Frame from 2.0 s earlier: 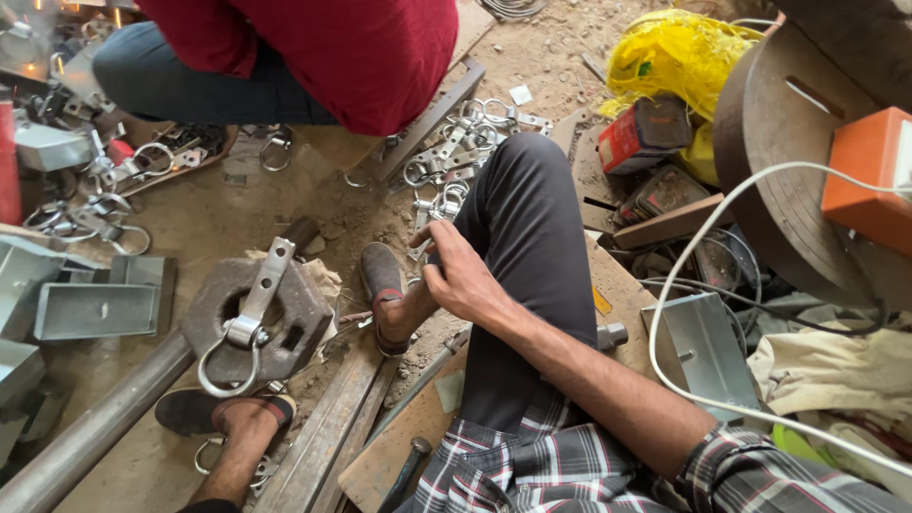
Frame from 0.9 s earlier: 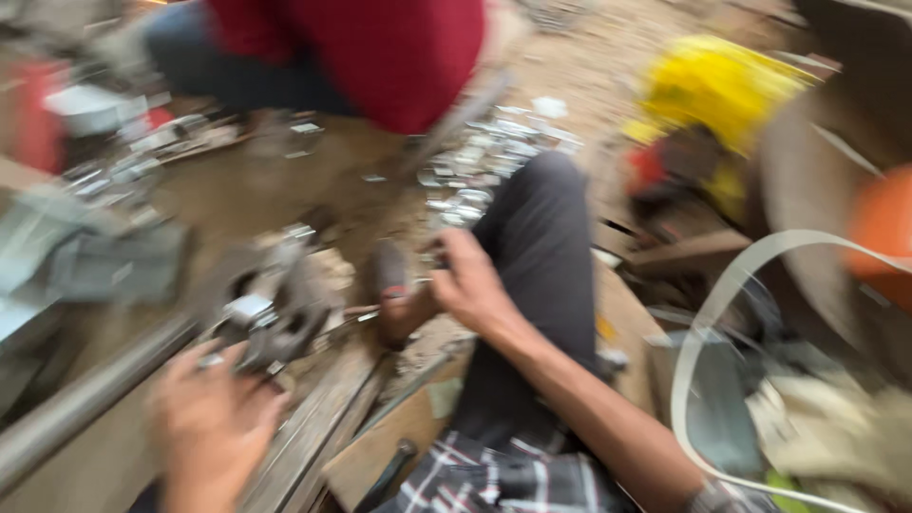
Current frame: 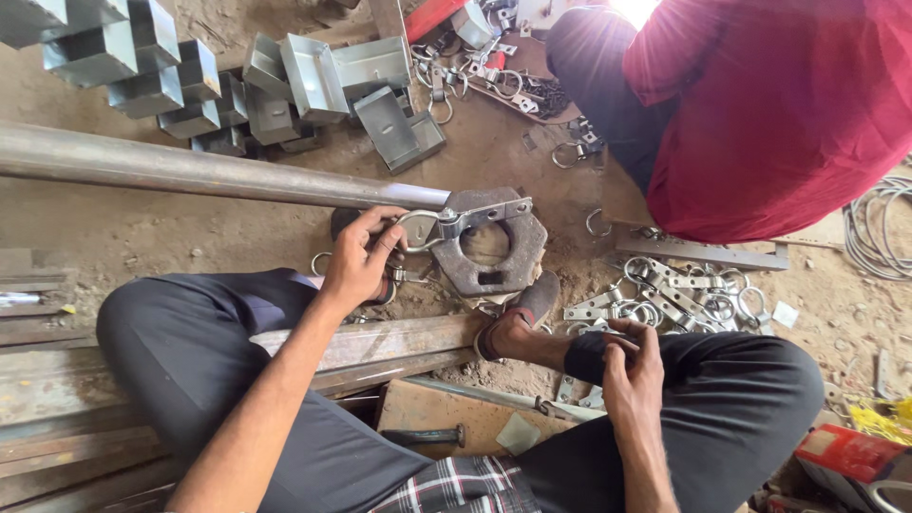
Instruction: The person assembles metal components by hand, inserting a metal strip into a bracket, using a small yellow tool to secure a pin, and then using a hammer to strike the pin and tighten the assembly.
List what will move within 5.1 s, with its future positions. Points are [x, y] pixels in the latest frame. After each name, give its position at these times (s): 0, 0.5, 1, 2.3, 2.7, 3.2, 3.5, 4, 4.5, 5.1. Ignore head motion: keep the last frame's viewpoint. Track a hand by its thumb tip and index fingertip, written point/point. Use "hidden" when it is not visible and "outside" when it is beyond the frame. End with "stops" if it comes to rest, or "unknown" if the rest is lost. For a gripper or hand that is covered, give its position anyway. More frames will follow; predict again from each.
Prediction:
metal strap bracket with ring: [456, 222] [451, 238] [449, 240] [453, 239] [453, 242] [451, 246] [454, 247] [460, 257] [496, 268] [498, 256]
left hand: [401, 232]/[406, 218] [399, 223]/[406, 215] [404, 224]/[412, 213] [407, 238]/[417, 220] [408, 247]/[417, 230] [407, 253]/[418, 237] [409, 256]/[419, 240] [450, 268]/[441, 247] [488, 280]/[481, 258] [485, 262]/[479, 257]
right hand: [616, 345]/[616, 324] [558, 305]/[554, 274] [523, 297]/[506, 254] [533, 313]/[516, 252] [535, 315]/[516, 253] [537, 323]/[515, 258] [539, 320]/[522, 256] [695, 398]/[711, 356] outside outside

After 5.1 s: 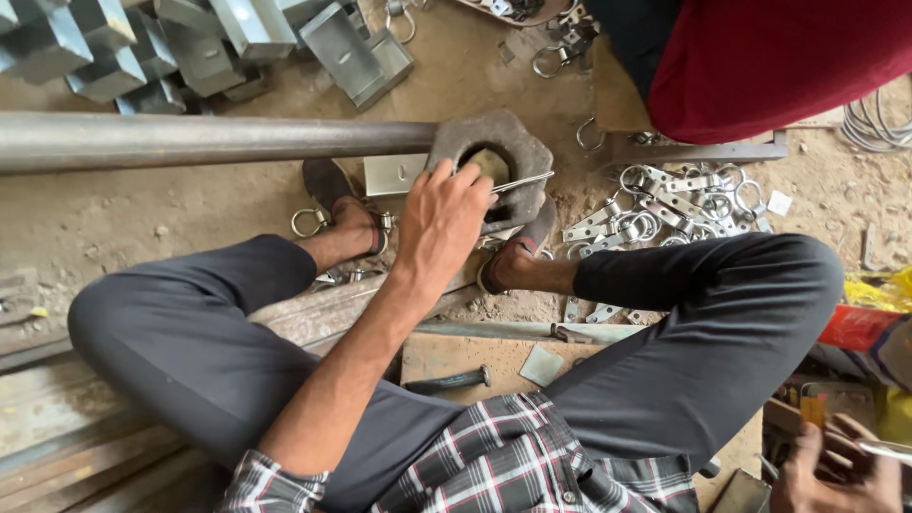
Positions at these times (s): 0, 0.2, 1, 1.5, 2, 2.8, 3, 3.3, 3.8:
small yellow tool: [814, 415] [747, 364] [523, 179] [527, 186] [532, 174] [575, 277] [585, 299] [606, 282] [604, 280]
left hand: [481, 196]/[473, 191] [476, 197]/[474, 191] [479, 193]/[481, 187] [482, 194]/[482, 188] [483, 199]/[486, 183] [484, 193]/[482, 178] [483, 200]/[484, 178] [480, 186]/[487, 161] [473, 187]/[489, 162]
right hand: [799, 428]/[824, 429] [736, 378]/[761, 365] [527, 192]/[531, 182] [535, 205]/[538, 199] [537, 189]/[542, 177] [552, 252]/[554, 248] [585, 313]/[589, 301] [609, 301]/[616, 286] [607, 296]/[614, 282]

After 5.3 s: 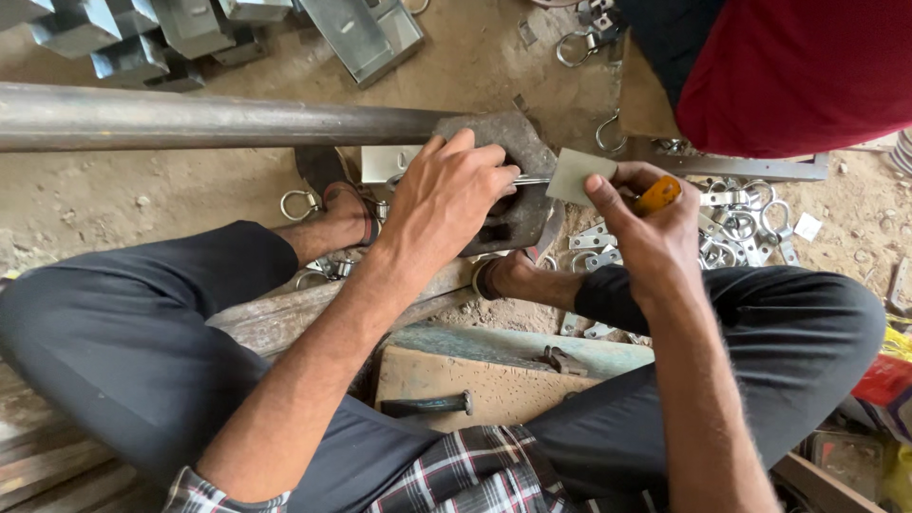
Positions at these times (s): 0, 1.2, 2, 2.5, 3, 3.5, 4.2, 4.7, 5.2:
metal strap bracket with ring: [517, 180] [500, 190] [542, 190] [555, 181] [557, 176] [553, 177] [551, 173] [554, 165] [555, 160]
small yellow tool: [657, 197] [640, 184] [637, 215] [641, 182] [634, 168] [622, 174] [617, 180] [600, 181] [600, 180]
small square metal plate: [580, 177] [566, 183] [517, 189] [533, 178] [540, 173] [531, 173] [530, 170] [538, 162] [558, 146]
left hand: [489, 179]/[506, 171] [492, 199]/[507, 174] [517, 229]/[525, 190] [529, 217]/[537, 179] [536, 207]/[542, 170] [526, 211]/[533, 181] [530, 206]/[531, 176] [531, 196]/[533, 162] [545, 167]/[540, 155]
right hand: [587, 186]/[600, 187] [573, 190]/[598, 181] [580, 196]/[587, 194] [579, 179]/[582, 166] [582, 171]/[572, 159] [572, 175]/[572, 162] [571, 171]/[571, 155] [573, 181]/[571, 153] [576, 173]/[575, 160]

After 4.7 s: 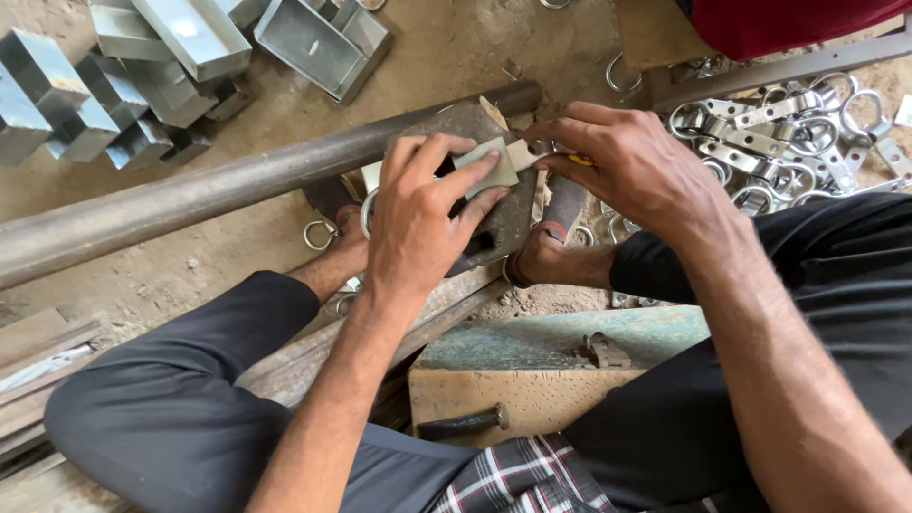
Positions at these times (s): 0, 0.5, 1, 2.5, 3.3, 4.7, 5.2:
small square metal plate: [486, 167] [493, 150] [487, 147] [487, 129] [488, 133] [490, 141] [491, 151]
left hand: [501, 198]/[492, 160] [498, 168]/[494, 153] [497, 177]/[490, 150] [498, 161]/[487, 137] [504, 167]/[494, 139] [505, 171]/[498, 139] [505, 180]/[498, 151]
right hand: [545, 168]/[539, 134] [546, 159]/[546, 141] [544, 155]/[546, 143] [542, 151]/[535, 133] [544, 149]/[538, 131] [544, 155]/[530, 134] [545, 161]/[527, 132]

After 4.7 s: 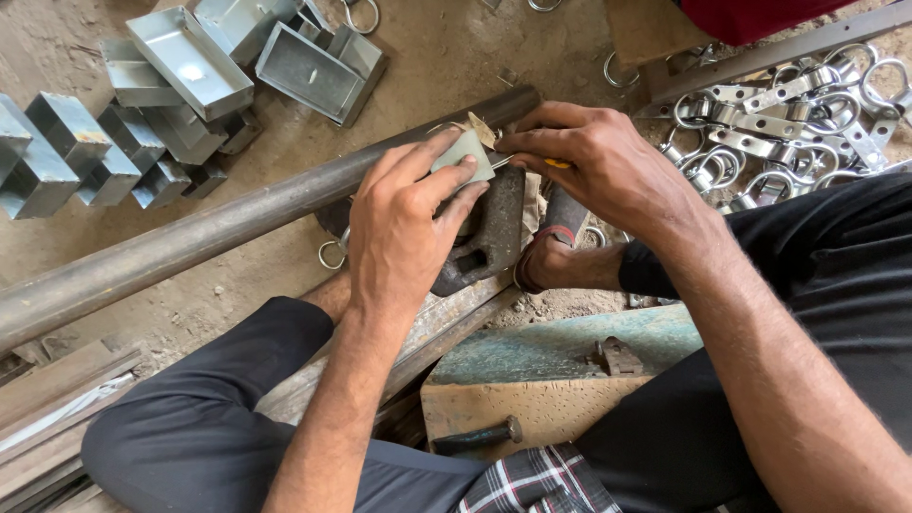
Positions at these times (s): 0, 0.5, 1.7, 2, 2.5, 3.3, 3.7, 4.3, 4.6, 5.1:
metal strap bracket with ring: [497, 164] [497, 161] [493, 161] [493, 160] [495, 163] [478, 157] [443, 184] stops
small yellow tool: [557, 164] [560, 172] [555, 182] [558, 181] [557, 180] [568, 172] [482, 162] [482, 148] [482, 142] [479, 149]
left hand: [480, 189]/[470, 158] [482, 197]/[472, 169] [481, 204]/[472, 180] [484, 205]/[473, 182] [486, 209]/[477, 183] [477, 196]/[467, 173] [471, 193]/[463, 173] [471, 185]/[479, 168] stops
right hand: [522, 167]/[507, 146] [523, 173]/[503, 145] [531, 178]/[497, 143] [528, 176]/[498, 141] [523, 177]/[501, 142] [572, 192]/[571, 156] [492, 174]/[497, 159] [492, 167]/[497, 152] [497, 161]/[502, 146] [484, 163]/[493, 149]

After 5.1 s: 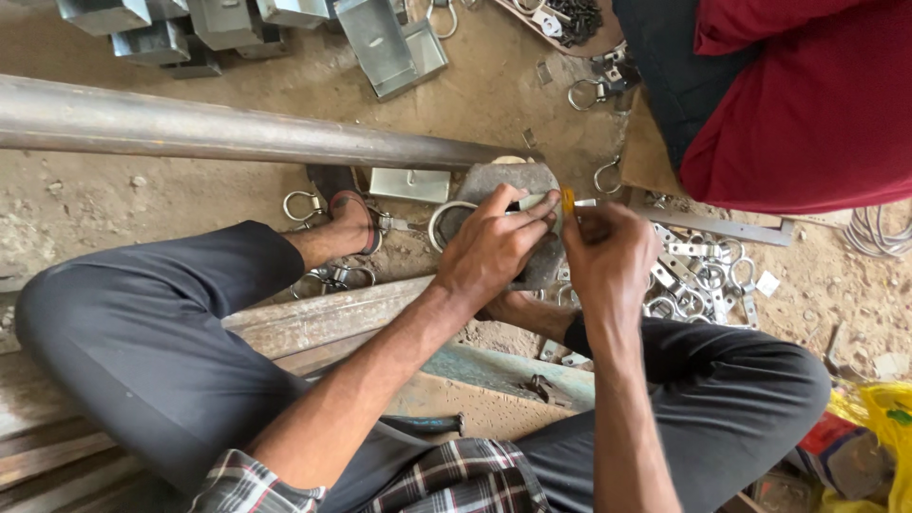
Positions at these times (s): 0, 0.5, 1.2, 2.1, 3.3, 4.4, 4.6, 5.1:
metal strap bracket with ring: [506, 215] [513, 219] [516, 217] [509, 221] [531, 233] [526, 233] stops
small yellow tool: [567, 204] [626, 304] [650, 304] [570, 205] [705, 404] [715, 422] stops
small square metal plate: [536, 208] [541, 213] [541, 209] [538, 209] [526, 222] [539, 227] stops
left hand: [535, 227]/[546, 219] [546, 237]/[546, 219] [544, 237]/[546, 217] [534, 231]/[547, 216] [535, 250]/[533, 228] [540, 257]/[541, 234] stops
right hand: [568, 215]/[576, 210] [628, 317]/[635, 309] [651, 308]/[670, 291] [570, 221]/[576, 208] [699, 418]/[717, 403] [707, 421]/[727, 423] [706, 415]/[726, 419] [709, 417]/[733, 416]

